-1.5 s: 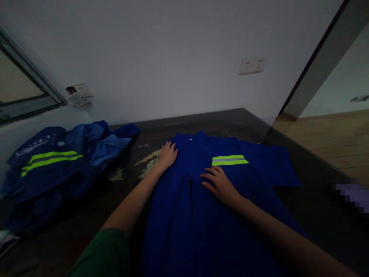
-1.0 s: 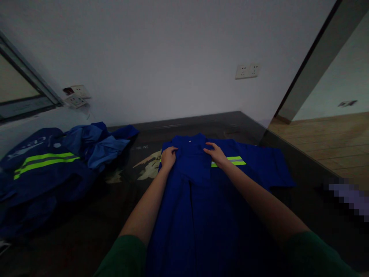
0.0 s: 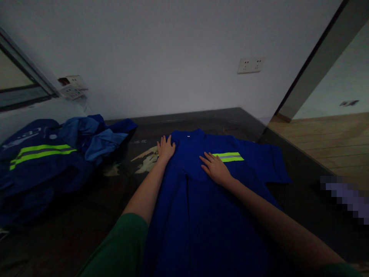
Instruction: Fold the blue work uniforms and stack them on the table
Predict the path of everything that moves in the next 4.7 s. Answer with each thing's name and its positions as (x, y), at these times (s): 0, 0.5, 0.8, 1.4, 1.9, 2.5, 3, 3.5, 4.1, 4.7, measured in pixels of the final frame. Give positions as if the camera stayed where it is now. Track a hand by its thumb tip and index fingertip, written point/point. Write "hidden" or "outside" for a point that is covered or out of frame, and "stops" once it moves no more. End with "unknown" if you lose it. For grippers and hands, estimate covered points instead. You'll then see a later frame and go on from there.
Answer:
left hand: (173, 143)/(171, 136) (177, 166)/(182, 160) (179, 167)/(185, 160) (179, 164)/(182, 167) (186, 181)/(187, 175) (187, 178)/(185, 176) (189, 179)/(191, 166) (188, 180)/(190, 163) (189, 182)/(183, 152) (184, 169)/(186, 166)
right hand: (202, 166)/(200, 157) (189, 179)/(181, 173) (188, 174)/(183, 176) (187, 173)/(183, 174) (189, 175)/(188, 178) (193, 182)/(189, 183) (196, 185)/(191, 185) (191, 186)/(185, 182) (180, 173)/(182, 173) (186, 176)/(191, 179)

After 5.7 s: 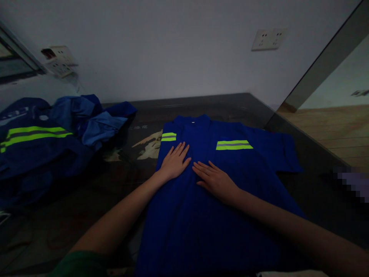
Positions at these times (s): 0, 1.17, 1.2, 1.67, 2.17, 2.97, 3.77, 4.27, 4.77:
blue short-sleeved work shirt with reflective stripes: (208, 191) (208, 191) (208, 191) (208, 191) (201, 189) (209, 193) (195, 179) (193, 176) (192, 183)
left hand: (190, 159)/(190, 146) (199, 163)/(203, 152) (199, 163)/(203, 152) (218, 156)/(219, 146) (309, 167)/(297, 153) (227, 120)/(232, 108) (175, 145)/(176, 133) (184, 149)/(178, 134) (177, 138)/(174, 127)
right hand: (198, 182)/(191, 171) (263, 221)/(247, 206) (267, 224)/(251, 209) outside (302, 276)/(292, 249) outside outside outside/(190, 267) (228, 152)/(226, 157)

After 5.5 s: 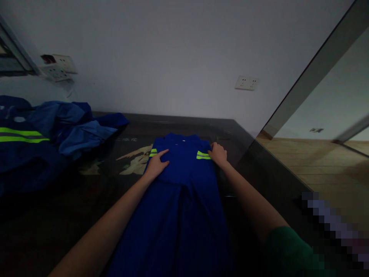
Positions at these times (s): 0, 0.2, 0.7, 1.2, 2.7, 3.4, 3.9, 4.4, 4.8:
blue short-sleeved work shirt with reflective stripes: (178, 200) (179, 197) (176, 200) (176, 208) (178, 208) (179, 213) (180, 224) (182, 231) (191, 246)
left hand: (168, 161)/(169, 149) (167, 164)/(168, 151) (164, 163)/(163, 151) (179, 181)/(186, 169) (188, 230)/(184, 238) (207, 258)/(205, 245) outside/(203, 266) outside outside
right hand: (209, 150)/(211, 147) (202, 147)/(203, 142) (199, 148)/(201, 144) (188, 189)/(196, 191) (201, 158)/(211, 158) (207, 168)/(213, 167) (206, 174)/(214, 171) (212, 174)/(216, 171) outside

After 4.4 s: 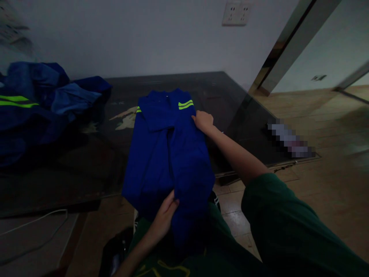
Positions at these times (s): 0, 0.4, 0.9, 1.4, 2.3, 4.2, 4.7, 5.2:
blue short-sleeved work shirt with reflective stripes: (167, 150) (169, 149) (172, 148) (171, 150) (169, 149) (173, 141) (172, 146) (178, 136)
left hand: (181, 195)/(185, 186) (164, 178)/(168, 179) (176, 130)/(188, 122) (170, 119)/(176, 116) (174, 127)/(174, 133) (196, 93)/(191, 96) (196, 90)/(190, 94) (190, 92)/(189, 90)
right hand: (193, 117)/(197, 116) (227, 192)/(226, 196) (199, 216)/(202, 193) (222, 237)/(213, 236) (196, 134)/(201, 137) unknown

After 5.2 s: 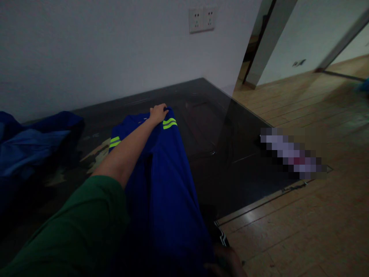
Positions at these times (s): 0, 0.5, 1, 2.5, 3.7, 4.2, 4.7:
blue short-sleeved work shirt with reflective stripes: (155, 178) (150, 187) (153, 192) (152, 188) (143, 203) (150, 195) (150, 194)
left hand: (167, 111)/(166, 108) (193, 194)/(196, 194) (204, 176)/(195, 180) (172, 270)/(168, 256) outside outside/(204, 262) unknown
right hand: (203, 267)/(205, 263) (210, 254)/(208, 257) (208, 268)/(208, 270) (161, 206)/(159, 202) (150, 201)/(167, 182) (149, 206)/(166, 189) (153, 210)/(164, 196)

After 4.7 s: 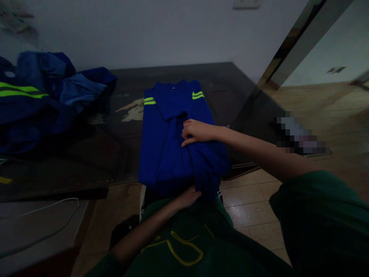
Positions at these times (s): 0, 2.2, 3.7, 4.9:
blue short-sleeved work shirt with reflective stripes: (180, 137) (164, 131) (171, 139) (162, 135)
right hand: (182, 147)/(189, 142) (181, 89)/(179, 88) (192, 96)/(195, 96) (168, 122)/(166, 125)

